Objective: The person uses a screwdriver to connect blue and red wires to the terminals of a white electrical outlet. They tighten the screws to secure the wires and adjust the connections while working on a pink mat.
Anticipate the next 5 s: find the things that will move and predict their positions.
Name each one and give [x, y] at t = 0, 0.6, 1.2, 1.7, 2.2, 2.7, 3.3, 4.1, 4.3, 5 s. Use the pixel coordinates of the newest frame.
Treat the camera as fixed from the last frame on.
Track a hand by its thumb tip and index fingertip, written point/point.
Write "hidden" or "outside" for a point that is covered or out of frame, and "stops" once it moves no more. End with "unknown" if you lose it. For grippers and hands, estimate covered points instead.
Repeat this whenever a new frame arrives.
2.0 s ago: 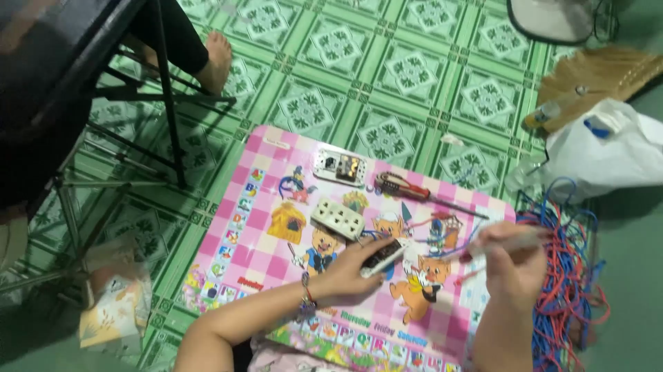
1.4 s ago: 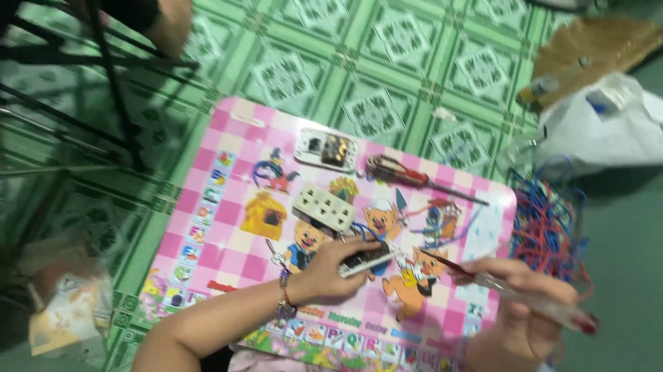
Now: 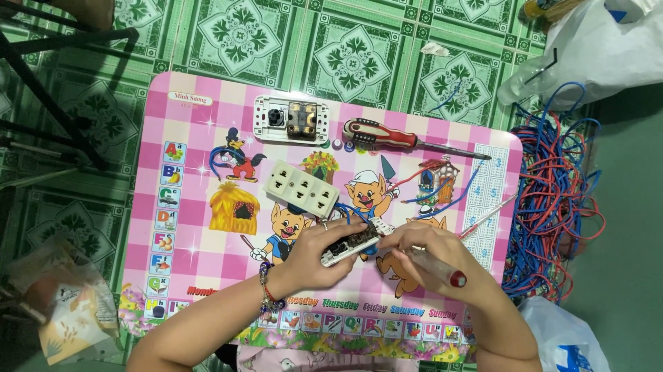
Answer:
clear tester screwdriver with red cap: [427, 261] [450, 234] [434, 262] [448, 257] [436, 236] [421, 255] [428, 232] [422, 230] [417, 236] [418, 246]
right hand: [393, 251]/[398, 249] [413, 230]/[432, 212] [400, 248]/[415, 256] [414, 254]/[402, 266] [410, 235]/[416, 232] [396, 250]/[400, 254] [401, 232]/[410, 233] [400, 241]/[449, 212] [416, 244]/[444, 226] [409, 247]/[436, 246]

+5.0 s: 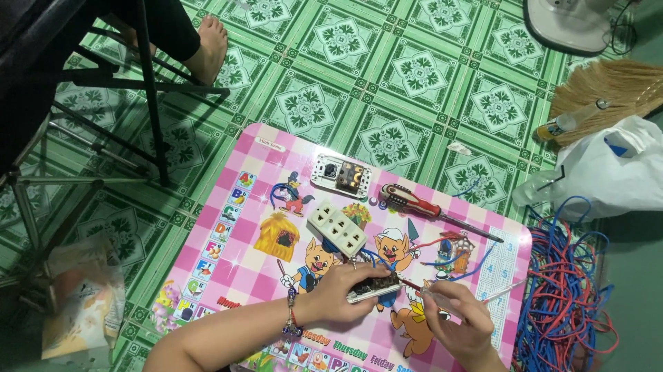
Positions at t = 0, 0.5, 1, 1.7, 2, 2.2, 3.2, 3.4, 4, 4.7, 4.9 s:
clear tester screwdriver with red cap: [435, 298] [461, 313] [447, 285] [601, 321] [463, 306] [440, 283] [433, 294] [428, 297] [426, 301] [432, 300] [431, 295]
white outlet module with exposed dark terminals: [374, 286] [378, 289] [387, 288] [372, 290] [382, 290] [382, 289] [379, 291] stops
left hand: [374, 301]/[389, 274] [381, 300]/[387, 274] [382, 334]/[387, 278] [349, 261]/[363, 230] [391, 317]/[398, 273] [384, 321]/[397, 276] [384, 320]/[396, 276] [385, 319]/[396, 276] [380, 316]/[395, 272] [380, 314]/[397, 277] [381, 314]/[398, 277]
right hand: [426, 300]/[453, 297] [471, 334]/[486, 333] [432, 324]/[453, 313] [570, 335]/[614, 346] [465, 308]/[465, 295] [427, 282]/[449, 275] [427, 289]/[450, 309] [418, 295]/[441, 290] [418, 307]/[430, 312] [424, 300]/[437, 294] [421, 300]/[441, 292]

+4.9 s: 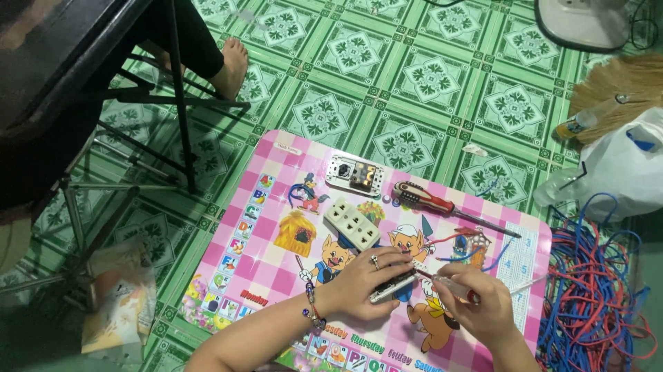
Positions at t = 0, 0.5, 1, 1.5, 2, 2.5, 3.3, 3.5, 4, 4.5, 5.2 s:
clear tester screwdriver with red cap: [445, 283] [445, 282] [446, 283] [446, 279] [454, 282] [452, 281] [463, 278] [463, 273] [456, 269] stops
white outlet module with exposed dark terminals: [394, 283] [394, 284] [393, 282] [394, 281] [394, 279] [398, 276] stops
left hand: [397, 303]/[412, 267] [396, 300]/[411, 266] [395, 299]/[409, 264] [397, 299]/[412, 265] [435, 299]/[448, 270] [410, 287]/[423, 266] [399, 288]/[419, 260] [399, 286]/[416, 256] [398, 289]/[413, 258] [399, 287]/[414, 256] [397, 288]/[414, 261]
right hand: [436, 289]/[455, 279] [437, 286]/[456, 274] [431, 287]/[453, 279] [440, 286]/[452, 274] [445, 283]/[452, 265] [441, 286]/[453, 271] [460, 278]/[496, 280] [456, 274]/[489, 267] [446, 270]/[478, 258] [446, 285]/[469, 266] [442, 276]/[476, 250]

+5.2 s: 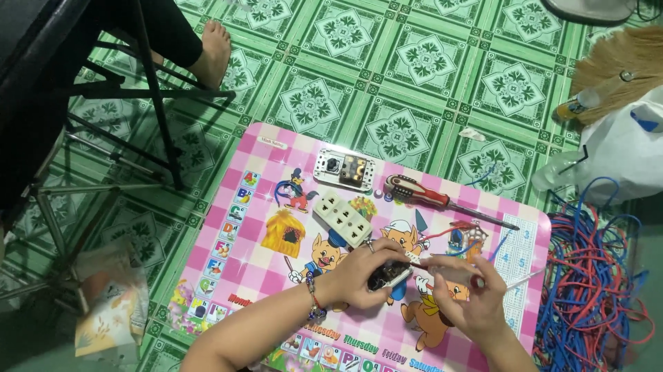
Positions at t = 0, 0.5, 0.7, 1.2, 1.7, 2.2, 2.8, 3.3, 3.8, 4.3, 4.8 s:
clear tester screwdriver with red cap: [448, 273] [443, 275] [442, 278] [437, 285] [445, 284] [450, 287] [445, 287] [444, 283] [484, 294] [457, 195] [450, 194]
right hand: [435, 278]/[471, 253] [444, 284]/[455, 272] [432, 283]/[450, 284] [435, 289]/[451, 296] [428, 283]/[446, 294] [438, 290]/[464, 293] [432, 288]/[444, 296] [437, 292]/[450, 290] [481, 287]/[509, 284] [445, 172]/[447, 181] [436, 177]/[436, 189]

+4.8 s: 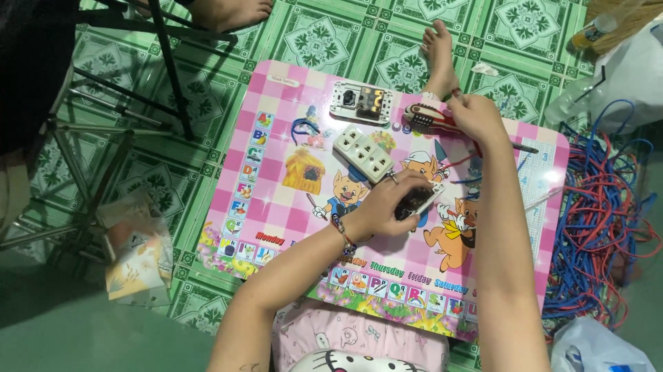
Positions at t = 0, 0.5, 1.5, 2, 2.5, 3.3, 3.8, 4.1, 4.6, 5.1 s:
clear tester screwdriver with red cap: [468, 124] [466, 124] [484, 198] [478, 230] [476, 238] [467, 248] [478, 234] [462, 268] [447, 276] [558, 212]
white outlet module with exposed dark terminals: [416, 202] [416, 199] [416, 202] [412, 204] [414, 206] [414, 206] [400, 201] [380, 205] stops
left hand: [418, 216]/[429, 189] [417, 214]/[426, 187] [419, 218]/[431, 190] [419, 219]/[430, 191] [418, 220]/[431, 192] [421, 218]/[434, 195] [411, 219]/[415, 212] [393, 226]/[400, 226] [400, 224]/[406, 222] [388, 223]/[396, 223]
right hand: [454, 107]/[453, 120] [453, 110]/[455, 123] [481, 204]/[480, 193] [459, 222]/[470, 220] [454, 231]/[463, 232] [449, 235]/[444, 244] [453, 225]/[447, 227] [432, 254]/[429, 259] [427, 261]/[421, 264] [527, 198]/[523, 197]

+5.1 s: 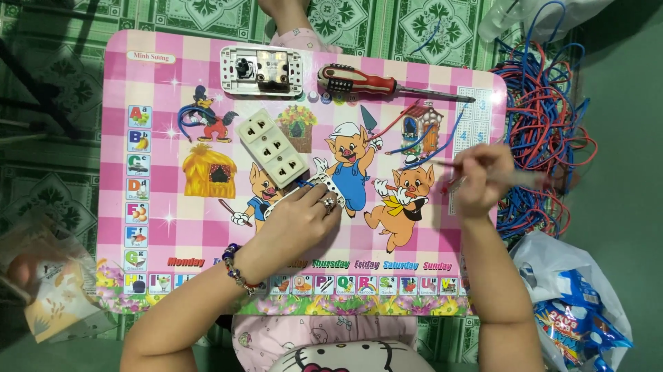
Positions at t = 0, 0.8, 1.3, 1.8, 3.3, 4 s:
clear tester screwdriver with red cap: [499, 175] [500, 150] [495, 152] [502, 147] [382, 252] [397, 247]
white outlet module with exposed dark terminals: [311, 196] [309, 197] [308, 195] hidden [312, 208] [327, 208]
left hand: [326, 211]/[335, 210] [330, 211]/[339, 209] [330, 212]/[336, 215] [372, 195]/[368, 192] [317, 242]/[315, 205] [320, 235]/[321, 195]
right hand: [467, 163]/[463, 162] [471, 141]/[469, 140] [466, 144]/[464, 142] [471, 138]/[469, 137] [349, 245]/[357, 244] [363, 236]/[372, 238]

